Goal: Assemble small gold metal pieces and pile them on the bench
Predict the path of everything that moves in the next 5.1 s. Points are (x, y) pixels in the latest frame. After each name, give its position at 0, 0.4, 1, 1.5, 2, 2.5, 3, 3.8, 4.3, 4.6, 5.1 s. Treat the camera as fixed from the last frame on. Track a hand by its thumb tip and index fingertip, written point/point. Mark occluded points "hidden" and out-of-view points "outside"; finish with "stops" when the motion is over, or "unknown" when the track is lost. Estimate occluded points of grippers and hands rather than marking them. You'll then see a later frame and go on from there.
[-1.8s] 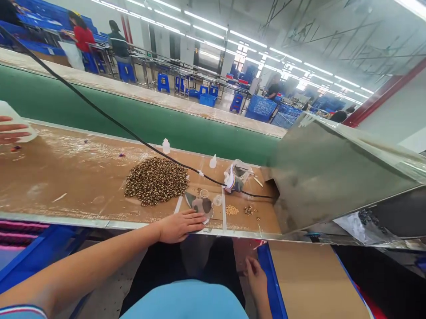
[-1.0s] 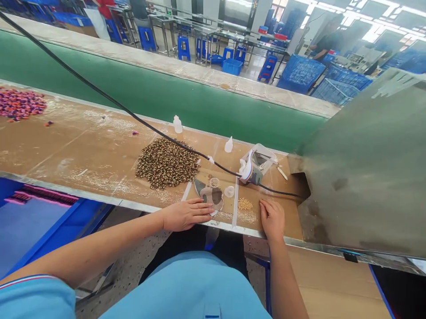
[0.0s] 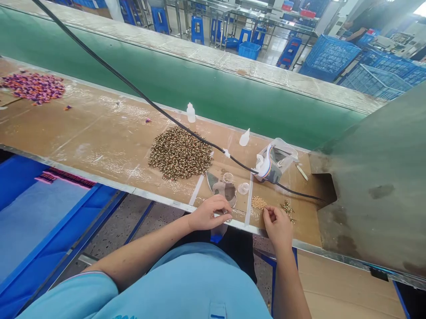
small gold metal piece: hidden (240, 212) (233, 211) (232, 208) (231, 209) (231, 210) (232, 211) stops
right hand: (265, 207)/(264, 211) (255, 213)/(254, 213) (237, 215)/(234, 212) (235, 212)/(235, 212) (234, 214)/(231, 212) (234, 214)/(231, 214) (235, 214)/(233, 216) stops

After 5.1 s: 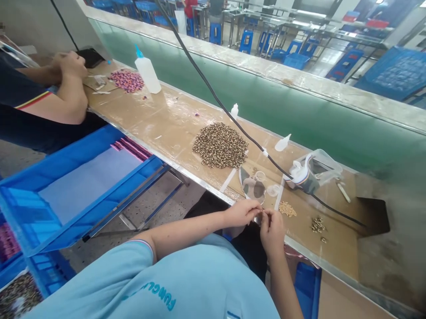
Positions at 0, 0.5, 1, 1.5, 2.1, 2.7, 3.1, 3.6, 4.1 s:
thin applicator stick: hidden hidden hidden hidden (263, 209) (265, 209) (266, 210) (265, 210) (280, 195)
small gold metal piece: (262, 209) (263, 211) (260, 209) (262, 210) (238, 164) hidden hidden hidden hidden
small gold metal piece: hidden hidden hidden hidden hidden hidden hidden (246, 181) (257, 195)
left hand: (257, 212)/(261, 216) (257, 212)/(261, 217) (258, 211)/(261, 216) (259, 212)/(263, 214) (233, 167)/(239, 168) (233, 172)/(235, 176) (228, 165)/(231, 167) (246, 183)/(243, 181) (260, 196)/(256, 195)
right hand: (264, 214)/(262, 215) (264, 214)/(261, 214) (264, 214)/(262, 214) (264, 214)/(264, 214) (270, 211)/(271, 214) (271, 211)/(271, 213) (274, 208)/(273, 212) (274, 208)/(273, 211) (285, 192)/(284, 196)

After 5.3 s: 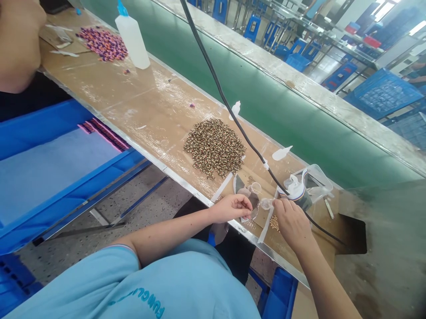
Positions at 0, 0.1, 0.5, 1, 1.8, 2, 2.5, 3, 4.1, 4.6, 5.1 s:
thin applicator stick: (272, 204) (272, 204) (273, 206) (257, 224) (255, 217) (255, 217) (254, 218) (255, 222) hidden hidden hidden
small gold metal piece: (252, 211) (252, 211) (253, 208) (252, 214) (253, 216) (252, 216) (253, 216) (253, 220) (251, 229) (256, 230) (266, 230)
left hand: (256, 215)/(249, 211) (256, 215)/(249, 211) (256, 212)/(251, 207) (256, 215)/(250, 210) (255, 217)/(250, 212) (256, 217)/(250, 212) (256, 218)/(250, 213) (256, 220)/(249, 216) (247, 229)/(248, 234) (254, 233)/(251, 227) (262, 235)/(257, 225)
right hand: (278, 207)/(275, 210) (279, 207)/(275, 208) (279, 207)/(277, 209) (263, 216)/(260, 218) (257, 218)/(255, 220) (256, 218)/(254, 220) (256, 221)/(254, 223) (257, 226)/(254, 226) (257, 234)/(253, 233) (260, 235)/(256, 232) (281, 241)/(276, 237)

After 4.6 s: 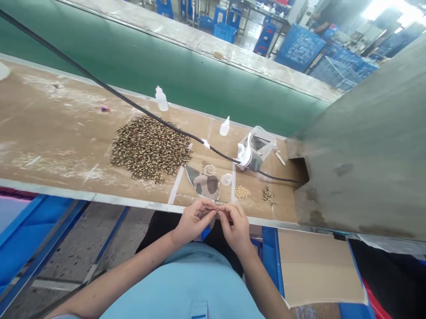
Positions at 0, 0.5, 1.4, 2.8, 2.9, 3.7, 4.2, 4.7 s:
small gold metal piece: (217, 209) (227, 204) (221, 205) (222, 204) (223, 203) (217, 202) stops
left hand: (215, 213)/(212, 209) (223, 211)/(219, 204) (220, 211)/(220, 209) (222, 208)/(222, 206) (222, 206)/(222, 206) (220, 204)/(218, 206) (219, 204)/(217, 206) (215, 206)/(217, 207)
right hand: (221, 212)/(218, 211) (244, 206)/(240, 204) (249, 202)/(248, 205) (228, 206)/(226, 208) (224, 206)/(223, 207) (221, 207)/(219, 204) stops

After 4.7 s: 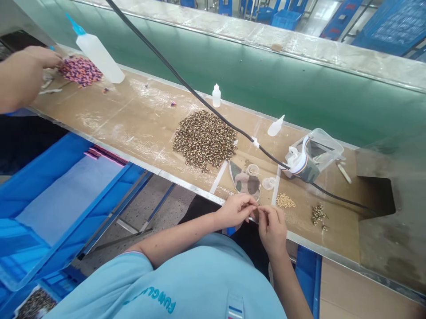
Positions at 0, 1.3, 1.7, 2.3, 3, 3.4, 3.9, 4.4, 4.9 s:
small gold metal piece: (258, 206) (258, 204) (258, 206) (252, 198) stops
left hand: (255, 208)/(256, 210) (256, 205)/(258, 207) (254, 206)/(257, 207) (252, 199)/(251, 199) (253, 201)/(251, 199) (253, 201)/(252, 200) (255, 201)/(251, 200) stops
right hand: (261, 211)/(257, 209) (262, 208)/(260, 209) (263, 209)/(261, 209) (262, 204)/(260, 204) (270, 207)/(270, 206) (269, 209)/(271, 207) (266, 214)/(265, 213) (291, 209)/(288, 211) (286, 208)/(286, 211)

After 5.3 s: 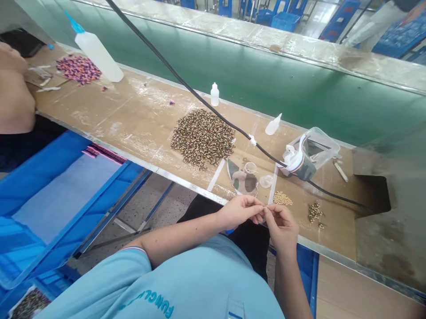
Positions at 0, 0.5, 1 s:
left hand: (271, 209)/(266, 211) (265, 205)/(259, 205) (262, 204)/(258, 206)

